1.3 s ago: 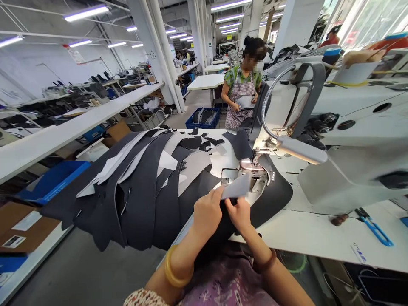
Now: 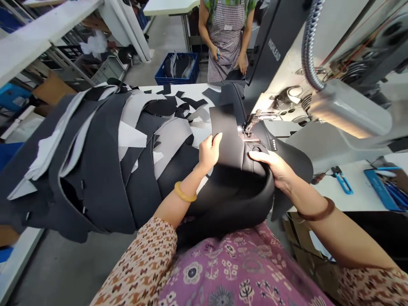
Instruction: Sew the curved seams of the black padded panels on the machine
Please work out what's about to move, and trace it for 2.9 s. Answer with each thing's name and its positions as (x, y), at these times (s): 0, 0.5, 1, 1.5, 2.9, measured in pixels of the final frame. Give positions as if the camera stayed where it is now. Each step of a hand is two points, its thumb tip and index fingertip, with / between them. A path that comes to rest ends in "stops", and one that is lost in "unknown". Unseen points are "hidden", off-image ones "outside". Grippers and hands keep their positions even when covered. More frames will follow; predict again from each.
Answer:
black padded panel with grey backing: (236, 183) (236, 181) (241, 178) (242, 175) (229, 182)
left hand: (220, 133)/(214, 148) (246, 164)/(247, 144) (249, 153)/(251, 139) (245, 150)/(250, 139) (213, 164)/(210, 158)
right hand: (252, 158)/(248, 154) (249, 151)/(248, 147) (262, 132)/(270, 133) (260, 132)/(267, 133) (254, 174)/(258, 161)

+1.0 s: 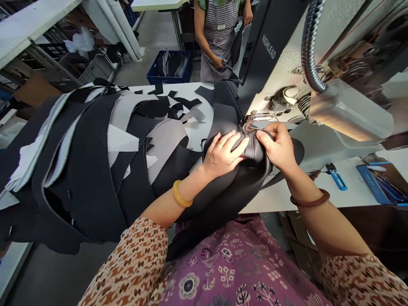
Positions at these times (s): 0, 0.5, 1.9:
black padded panel with grey backing: (237, 183) (238, 180) (226, 181)
left hand: (245, 155)/(247, 140) (241, 151)/(246, 140) (209, 166)/(206, 160)
right hand: (258, 133)/(266, 133) (256, 133)/(263, 134) (250, 176)/(254, 162)

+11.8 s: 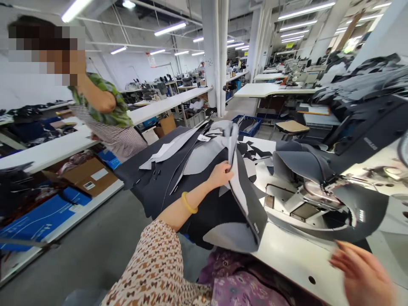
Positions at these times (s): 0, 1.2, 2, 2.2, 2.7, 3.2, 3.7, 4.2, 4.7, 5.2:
black padded panel with grey backing: (239, 187) (291, 240) (325, 231) (321, 232) (325, 229) (325, 230) (326, 228) stops
left hand: (229, 173)/(224, 174) (261, 204)/(276, 200) (293, 181)/(283, 190) (293, 181)/(285, 189) (319, 220)/(328, 201) (317, 214)/(332, 197) (319, 211)/(332, 197) (319, 208)/(332, 195) (318, 202)/(333, 196) (317, 200)/(331, 196)
right hand: (314, 237)/(314, 234) (279, 222)/(275, 217) (343, 215)/(335, 211) (334, 214)/(330, 212) (336, 209)/(339, 212) (347, 195)/(360, 201) (345, 192)/(358, 199) (346, 190)/(355, 198) (348, 188)/(354, 195) (347, 186)/(350, 193)

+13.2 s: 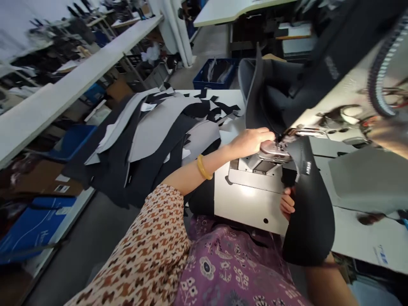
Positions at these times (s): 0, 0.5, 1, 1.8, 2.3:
black padded panel with grey backing: (298, 153) (289, 145) stops
black padded panel with grey backing: (159, 132) (153, 140) (141, 174) (216, 220) (231, 229)
left hand: (265, 139)/(271, 144) (146, 139)/(137, 135) (155, 162)/(147, 178) (188, 195)/(204, 182) (208, 198)/(225, 182)

